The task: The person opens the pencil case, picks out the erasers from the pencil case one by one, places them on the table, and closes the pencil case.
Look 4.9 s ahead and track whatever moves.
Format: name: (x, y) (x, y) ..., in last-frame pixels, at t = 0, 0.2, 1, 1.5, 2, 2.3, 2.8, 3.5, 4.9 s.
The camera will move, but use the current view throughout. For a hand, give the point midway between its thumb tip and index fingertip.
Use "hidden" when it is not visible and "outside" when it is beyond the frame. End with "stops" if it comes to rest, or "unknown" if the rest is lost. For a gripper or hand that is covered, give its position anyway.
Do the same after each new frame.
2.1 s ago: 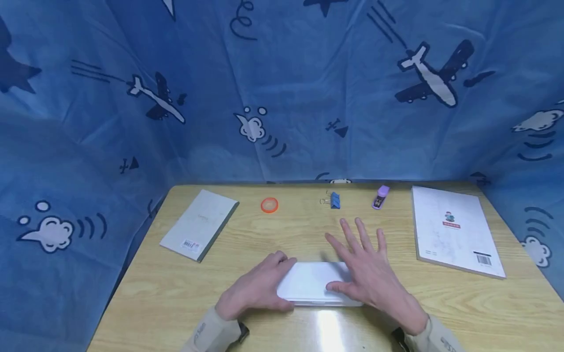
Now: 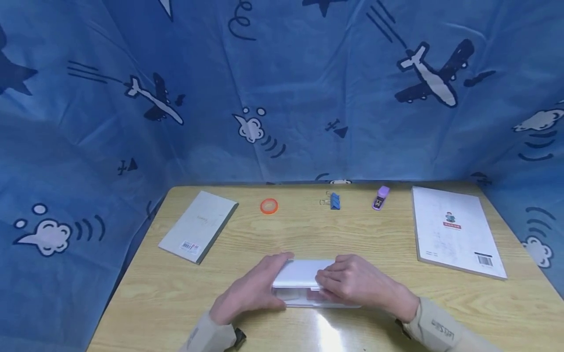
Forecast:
white plastic pencil case: (317, 283) (316, 282) (317, 267) stops
pink eraser: hidden hidden (283, 280) (283, 280) (283, 280) (280, 280) (283, 281) (365, 251) (380, 252)
right hand: (316, 281) (316, 273) (322, 228) (310, 237) (290, 275) (289, 272) (287, 272) (364, 248) (378, 249)

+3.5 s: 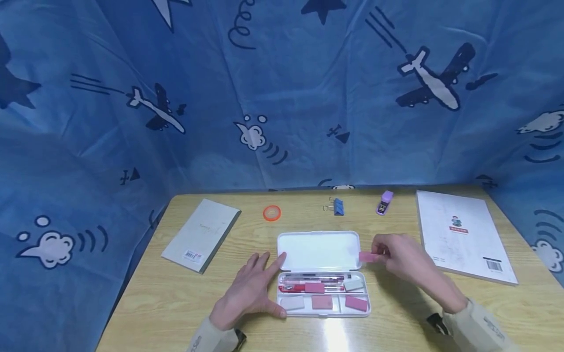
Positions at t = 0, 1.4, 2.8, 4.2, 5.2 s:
pink eraser: (370, 257) (385, 258) stops
pink eraser: (315, 287) (315, 287) hidden (410, 260) hidden
right hand: (369, 254) (383, 255) (317, 283) (409, 254) (387, 250)

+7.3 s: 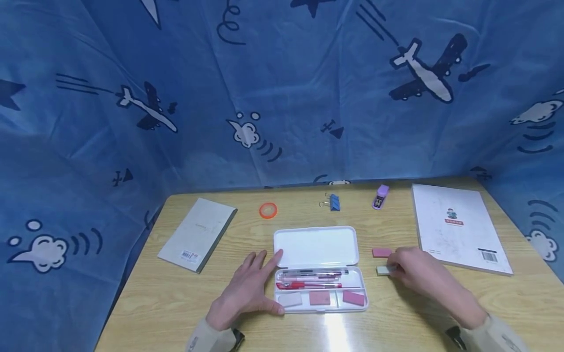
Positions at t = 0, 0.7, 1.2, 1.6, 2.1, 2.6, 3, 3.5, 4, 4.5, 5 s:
white eraser: (290, 299) (290, 299) (290, 299) (290, 299) (290, 299) (300, 289) (366, 267) (418, 273) (416, 272) stops
right hand: (384, 268) (381, 267) (307, 281) (291, 288) (291, 290) (309, 284) (370, 264) (422, 270) (418, 266) (400, 266) (331, 286)

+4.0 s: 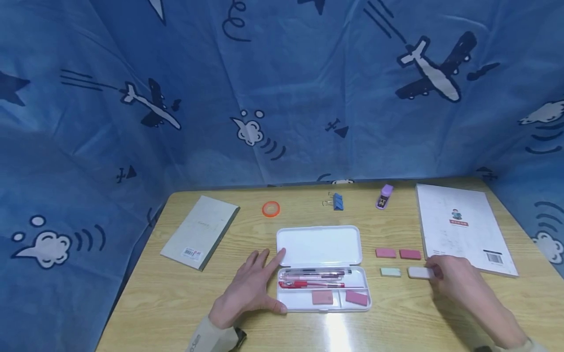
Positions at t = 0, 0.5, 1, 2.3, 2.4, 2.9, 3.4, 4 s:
salmon pink eraser: (323, 297) (323, 297) (323, 297) (325, 287) (332, 284) (393, 291) stops
right hand: (422, 267) (404, 267) (334, 286) (328, 278) (334, 274) (391, 283) (392, 286) (386, 283)

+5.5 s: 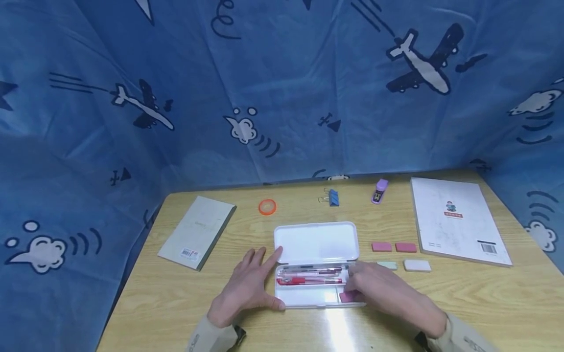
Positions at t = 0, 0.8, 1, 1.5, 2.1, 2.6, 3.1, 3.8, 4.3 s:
white plastic pencil case: (318, 264) (318, 264) (318, 264) (318, 264) (318, 264) (318, 264) (318, 265) (318, 277) (319, 281)
magenta eraser: (351, 296) (383, 279) (415, 280) (424, 288) stops
right hand: (348, 292) (380, 274) (409, 276) (420, 281) (419, 279) (373, 241) (346, 225) (356, 244) (354, 281)

